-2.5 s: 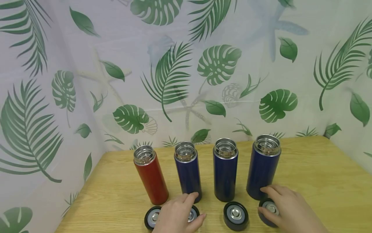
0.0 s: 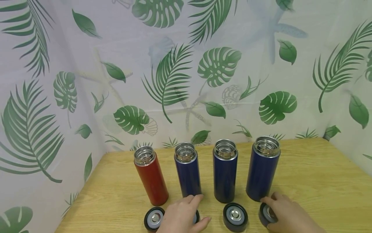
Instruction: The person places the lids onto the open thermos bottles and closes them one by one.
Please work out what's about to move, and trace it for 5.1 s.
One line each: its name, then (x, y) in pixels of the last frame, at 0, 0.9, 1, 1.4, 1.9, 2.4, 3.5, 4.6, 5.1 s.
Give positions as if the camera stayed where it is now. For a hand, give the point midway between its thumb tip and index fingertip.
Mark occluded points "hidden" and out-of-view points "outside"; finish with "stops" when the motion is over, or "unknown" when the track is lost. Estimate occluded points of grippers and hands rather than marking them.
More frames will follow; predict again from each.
blue thermos lid: (268, 214) (277, 199) (279, 197) (289, 186) (293, 170) (297, 165) (302, 154) (290, 149) (284, 150)
blue thermos bottle: (262, 170) (262, 170) (262, 170) (262, 170) (262, 170) (262, 170) (263, 170) (265, 176) (268, 182)
left hand: (212, 201) (227, 188) (230, 187) (246, 180) (266, 169) (270, 164) (261, 158) (266, 166) (269, 172)
right hand: (262, 208) (270, 191) (272, 190) (283, 179) (284, 163) (287, 158) (299, 145) (290, 150) (284, 151)

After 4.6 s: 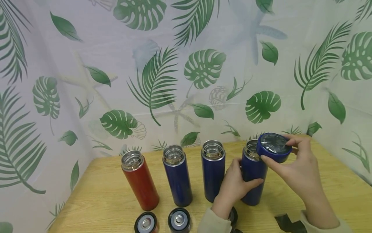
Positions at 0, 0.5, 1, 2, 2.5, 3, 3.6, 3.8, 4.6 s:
blue thermos lid: (274, 147) (268, 148) (263, 152) (261, 154) stops
blue thermos bottle: (253, 173) (256, 180) (257, 182) (256, 184) stops
left hand: (254, 164) (256, 170) (257, 171) (257, 157) (262, 157) stops
right hand: (274, 148) (268, 149) (263, 151) (265, 144) (263, 145) (265, 146) (265, 147) (263, 148) (260, 146)

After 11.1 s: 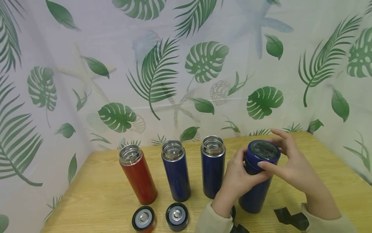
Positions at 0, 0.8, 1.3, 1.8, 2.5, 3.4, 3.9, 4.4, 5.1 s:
right hand: (264, 143) (265, 145) (266, 145) (261, 145) (259, 145) (259, 146) (264, 147) (258, 145) (253, 146)

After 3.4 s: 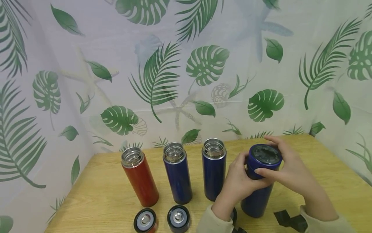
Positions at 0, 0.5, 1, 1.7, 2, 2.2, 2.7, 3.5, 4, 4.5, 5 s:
blue thermos lid: (264, 157) (264, 158) (262, 157) (258, 157) (260, 156) (260, 157) (260, 149) (263, 145) stops
blue thermos bottle: (257, 188) (258, 189) (256, 188) (255, 188) (257, 188) (257, 187) (255, 177) (258, 174) stops
left hand: (263, 161) (264, 161) (261, 160) (255, 160) (258, 160) (257, 160) (254, 165) (255, 165) (252, 164) (239, 170) (224, 176)
right hand: (259, 149) (264, 149) (258, 148) (254, 148) (257, 150) (259, 151) (260, 147) (263, 143) (264, 146) (253, 154) (242, 164)

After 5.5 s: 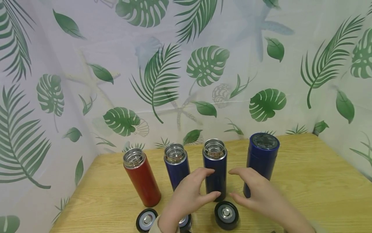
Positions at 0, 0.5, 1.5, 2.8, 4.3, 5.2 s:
dark blue thermos lid with black rim: (227, 215) (227, 215) (225, 216) (231, 199) (239, 152) (242, 153)
dark blue thermos bottle: (216, 170) (216, 170) (216, 170) (216, 170) (214, 171) (217, 181)
left hand: (220, 176) (219, 175) (222, 181) (221, 170) (216, 149) (220, 156)
right hand: (231, 178) (224, 192) (222, 209) (228, 191) (242, 148) (246, 149)

